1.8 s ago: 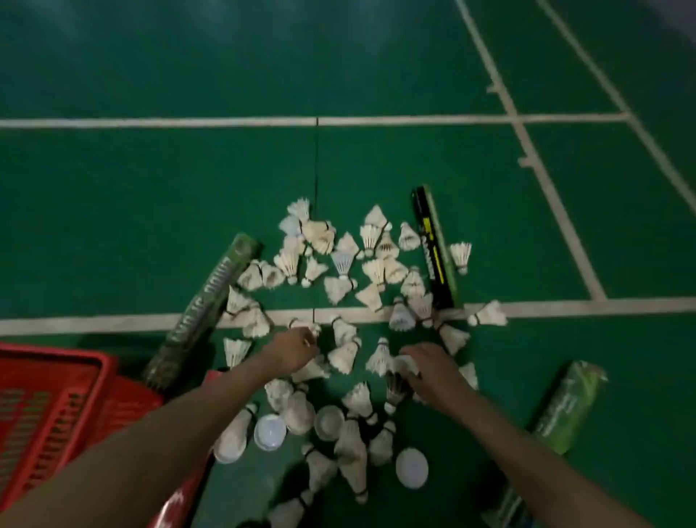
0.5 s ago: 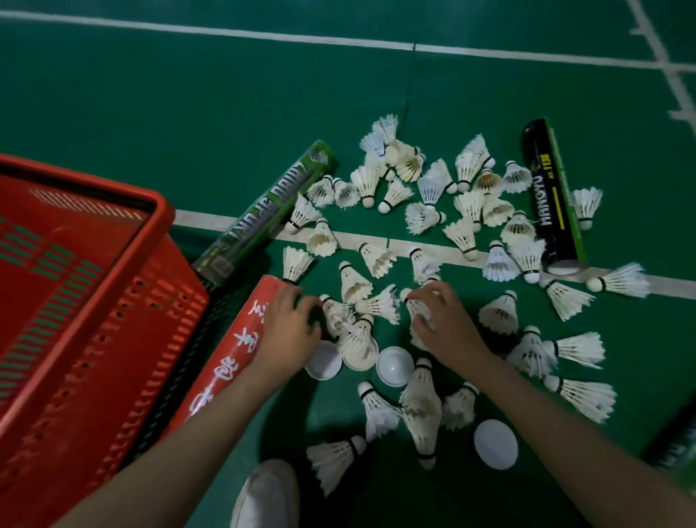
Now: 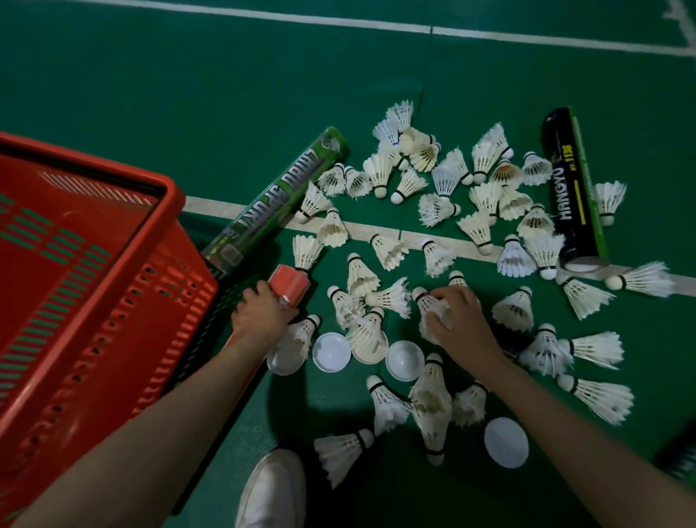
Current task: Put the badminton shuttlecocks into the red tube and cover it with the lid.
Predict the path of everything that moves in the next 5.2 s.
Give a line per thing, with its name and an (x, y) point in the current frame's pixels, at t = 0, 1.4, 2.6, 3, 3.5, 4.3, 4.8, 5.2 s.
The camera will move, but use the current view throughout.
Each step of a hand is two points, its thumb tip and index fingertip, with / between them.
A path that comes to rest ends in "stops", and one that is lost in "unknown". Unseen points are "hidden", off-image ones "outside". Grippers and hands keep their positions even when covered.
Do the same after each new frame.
red shuttlecock tube: (239, 365) (360, 327) (403, 311) (375, 309) (336, 310) (338, 303) (404, 417) (337, 377)
white feather shuttlecock: (459, 283) (459, 283) (459, 283) (452, 300) (463, 297) (560, 193) (604, 258) hidden
left hand: (299, 309)/(265, 289) (452, 339)/(460, 267) (401, 326)/(380, 284) (368, 346)/(351, 294) (364, 326)/(335, 286) (385, 315)/(358, 250) (463, 405)/(424, 277) (384, 388)/(377, 309)
right hand: (428, 312)/(430, 295) (475, 304)/(476, 283) (484, 315)/(494, 289) (457, 296)/(452, 292) (458, 309)/(474, 293) (597, 170)/(598, 172) (620, 213)/(590, 210) (530, 247)/(491, 253)

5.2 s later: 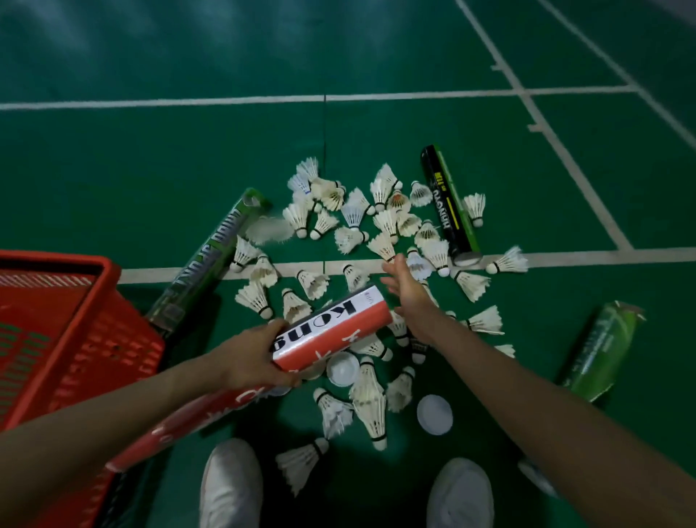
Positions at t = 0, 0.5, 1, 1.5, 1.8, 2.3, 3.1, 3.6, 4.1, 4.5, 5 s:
red shuttlecock tube: (256, 376) (254, 377) (244, 376) (226, 388) (233, 393) (246, 385) (225, 404) (249, 398) (219, 420) (222, 420) (244, 399)
white feather shuttlecock: (398, 330) (385, 319) (377, 291) (339, 309) (342, 309) hidden hidden hidden hidden hidden hidden
white feather shuttlecock: (372, 346) (372, 346) (372, 346) (372, 346) (374, 333) (351, 293) hidden hidden hidden hidden hidden
white feather shuttlecock: (367, 381) (367, 381) (367, 381) (367, 381) (367, 381) (367, 381) (372, 345) (383, 343) hidden hidden hidden
white feather shuttlecock: (373, 420) (373, 420) (373, 420) (373, 420) (373, 420) (373, 420) (373, 420) (373, 420) (373, 420) (373, 379) hidden
left hand: (302, 381)/(297, 326) (297, 369)/(283, 327) (302, 372)/(282, 337) (290, 379)/(268, 345) (292, 384)/(270, 350) (298, 386)/(278, 336) (283, 401)/(265, 351) (298, 410)/(288, 351) (284, 417)/(270, 362) (285, 415)/(268, 360) (301, 401)/(285, 348)
right hand: (393, 255)/(377, 265) (389, 327)/(389, 305) (387, 283)/(394, 286) (371, 329)/(360, 312) (370, 332)/(376, 329) (356, 291)/(358, 292) (357, 357)/(378, 340) (363, 310)/(358, 307) (355, 394)/(358, 381) (372, 365)/(373, 362) (358, 312)/(355, 313)

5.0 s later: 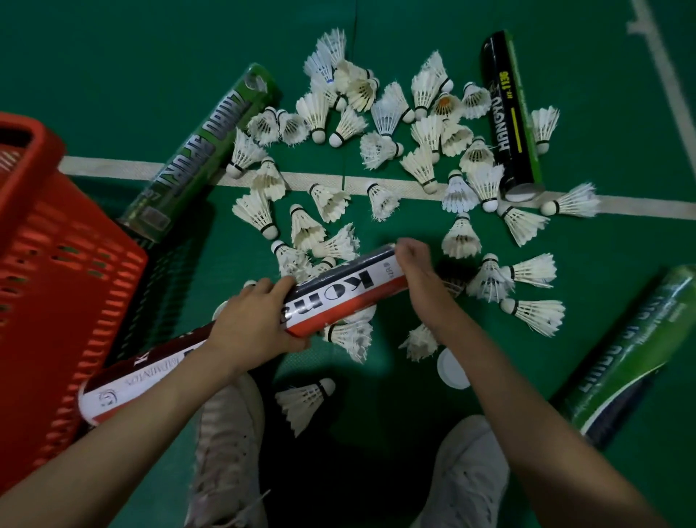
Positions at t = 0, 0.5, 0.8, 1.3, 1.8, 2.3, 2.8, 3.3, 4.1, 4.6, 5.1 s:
red shuttlecock tube: (245, 332) (280, 300) (267, 296) (267, 295) (235, 298) (248, 285) (237, 294) (232, 297) (209, 301) (258, 288) (299, 309)
white feather shuttlecock: (461, 237) (461, 237) (467, 222) (417, 211) hidden hidden hidden hidden hidden hidden hidden
white feather shuttlecock: (338, 244) (338, 244) (338, 244) (338, 244) (338, 244) (344, 240) (371, 188) (355, 189) hidden hidden hidden
white feather shuttlecock: (329, 201) (329, 201) (329, 201) (329, 201) (329, 201) (329, 201) (329, 201) (329, 201) (358, 175) (407, 191) hidden
left hand: (314, 341)/(297, 276) (350, 302)/(329, 250) (342, 291)/(319, 240) (334, 294)/(311, 239) (298, 288)/(262, 245) (279, 287)/(222, 241) (296, 291)/(254, 237) (293, 287)/(251, 237) (270, 284)/(221, 240) (332, 289)/(285, 230) (372, 314)/(355, 257)
right hand: (399, 242)/(389, 244) (442, 216)/(453, 207) (451, 212)/(451, 209) (432, 190)/(429, 178) (379, 189)/(373, 191) (359, 231)/(350, 221) (386, 181)/(371, 173) (369, 165)/(342, 170) (365, 159)/(367, 156) (428, 168)/(409, 165) (479, 222)/(449, 212)

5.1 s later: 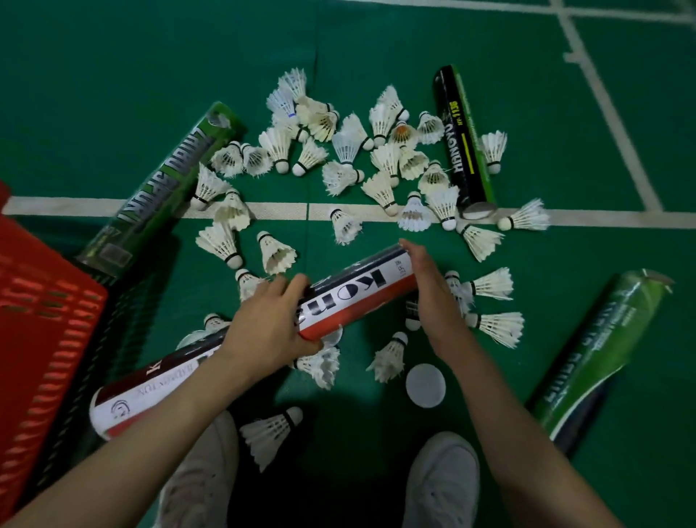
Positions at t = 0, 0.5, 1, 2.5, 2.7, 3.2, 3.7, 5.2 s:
red shuttlecock tube: (256, 340) (287, 346) (264, 356) (272, 327) (261, 323) (261, 322) (209, 340) (231, 354)
white feather shuttlecock: (499, 327) (493, 321) (476, 296) hidden hidden hidden hidden hidden
white feather shuttlecock: (490, 284) (490, 284) (490, 284) (468, 292) (457, 271) (411, 239) hidden hidden
left hand: (330, 340)/(311, 284) (363, 349)/(350, 297) (343, 356)/(330, 295) (343, 321)/(334, 267) (336, 317)/(325, 262) (327, 320)/(315, 260) (287, 322)/(264, 265) (300, 350)/(286, 283)
right hand: (422, 245)/(399, 236) (485, 312)/(491, 307) (485, 291)/(485, 285) (477, 286)/(479, 275) (471, 261)/(466, 250) (419, 226)/(413, 215) (376, 255)/(378, 243) (386, 253)/(360, 248)

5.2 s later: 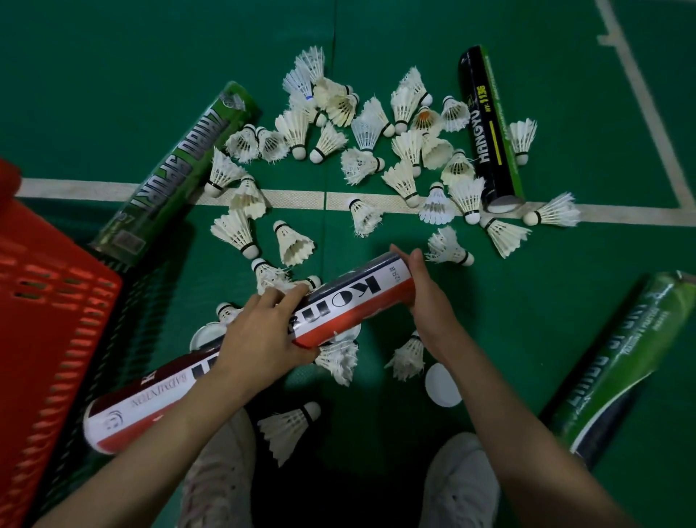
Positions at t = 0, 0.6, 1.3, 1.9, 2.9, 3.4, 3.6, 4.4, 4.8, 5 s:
red shuttlecock tube: (250, 351) (236, 365) (202, 383) (209, 374) (220, 336) (214, 313) (217, 308) (235, 321) (246, 330) (242, 339)
ragged white shuttlecock: (407, 358) (400, 361) (394, 312) stops
white feather shuttlecock: (337, 360) (337, 360) (332, 361) (398, 264) hidden hidden hidden hidden hidden hidden
white feather shuttlecock: (364, 216) (364, 216) (364, 216) (364, 216) (364, 216) (364, 216) (357, 209) (397, 229) (401, 239) (403, 244)
left hand: (321, 348)/(306, 278) (313, 357)/(297, 293) (280, 368)/(259, 302) (281, 360)/(259, 294) (296, 331)/(277, 265) (285, 291)/(258, 242) (287, 291)/(261, 244) (306, 324)/(285, 257) (314, 338)/(295, 266) (312, 345)/(293, 271)
right hand: (414, 250)/(385, 243) (392, 346)/(422, 308) (321, 359)/(347, 346) (408, 261)/(413, 263) (367, 231)/(355, 218) (367, 202)/(363, 208) (359, 201)/(358, 206) (370, 228)/(383, 198) (363, 248)/(387, 196) (363, 251)/(390, 200)

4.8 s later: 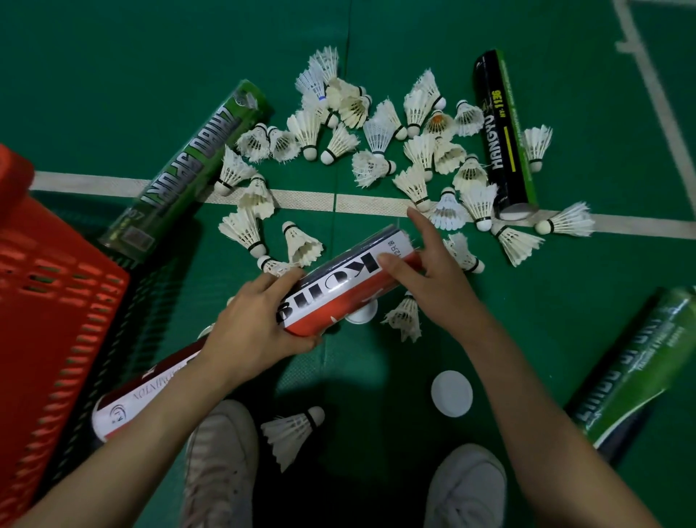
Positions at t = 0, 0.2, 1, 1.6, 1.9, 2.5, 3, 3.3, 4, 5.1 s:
red shuttlecock tube: (256, 332) (250, 341) (252, 351) (206, 378) (188, 389) (191, 381) (247, 344) (241, 345) (309, 316) (416, 246)
white round plastic lid: (361, 310) (361, 310) (361, 310) (361, 310) (361, 310) (365, 283) (379, 232) (391, 250) (447, 244) (508, 147)
white feather shuttlecock: (414, 244) (416, 249) (424, 271) (432, 291) (439, 290) (439, 290) (439, 290) (439, 290) hidden hidden
left hand: (324, 342)/(305, 268) (320, 349)/(303, 273) (315, 356)/(303, 280) (287, 357)/(265, 291) (274, 360)/(247, 296) (280, 351)/(249, 292) (302, 363)/(286, 287) (306, 357)/(287, 281) (330, 352)/(324, 266) (352, 334)/(341, 305)
right hand: (376, 253)/(402, 201) (376, 256)/(405, 205) (429, 251)/(435, 240) (426, 294)/(432, 276) (351, 324)/(355, 285) (357, 288)/(373, 252) (385, 238)/(361, 214) (362, 265)/(371, 210) (436, 230)/(445, 240) (405, 209)/(414, 223)

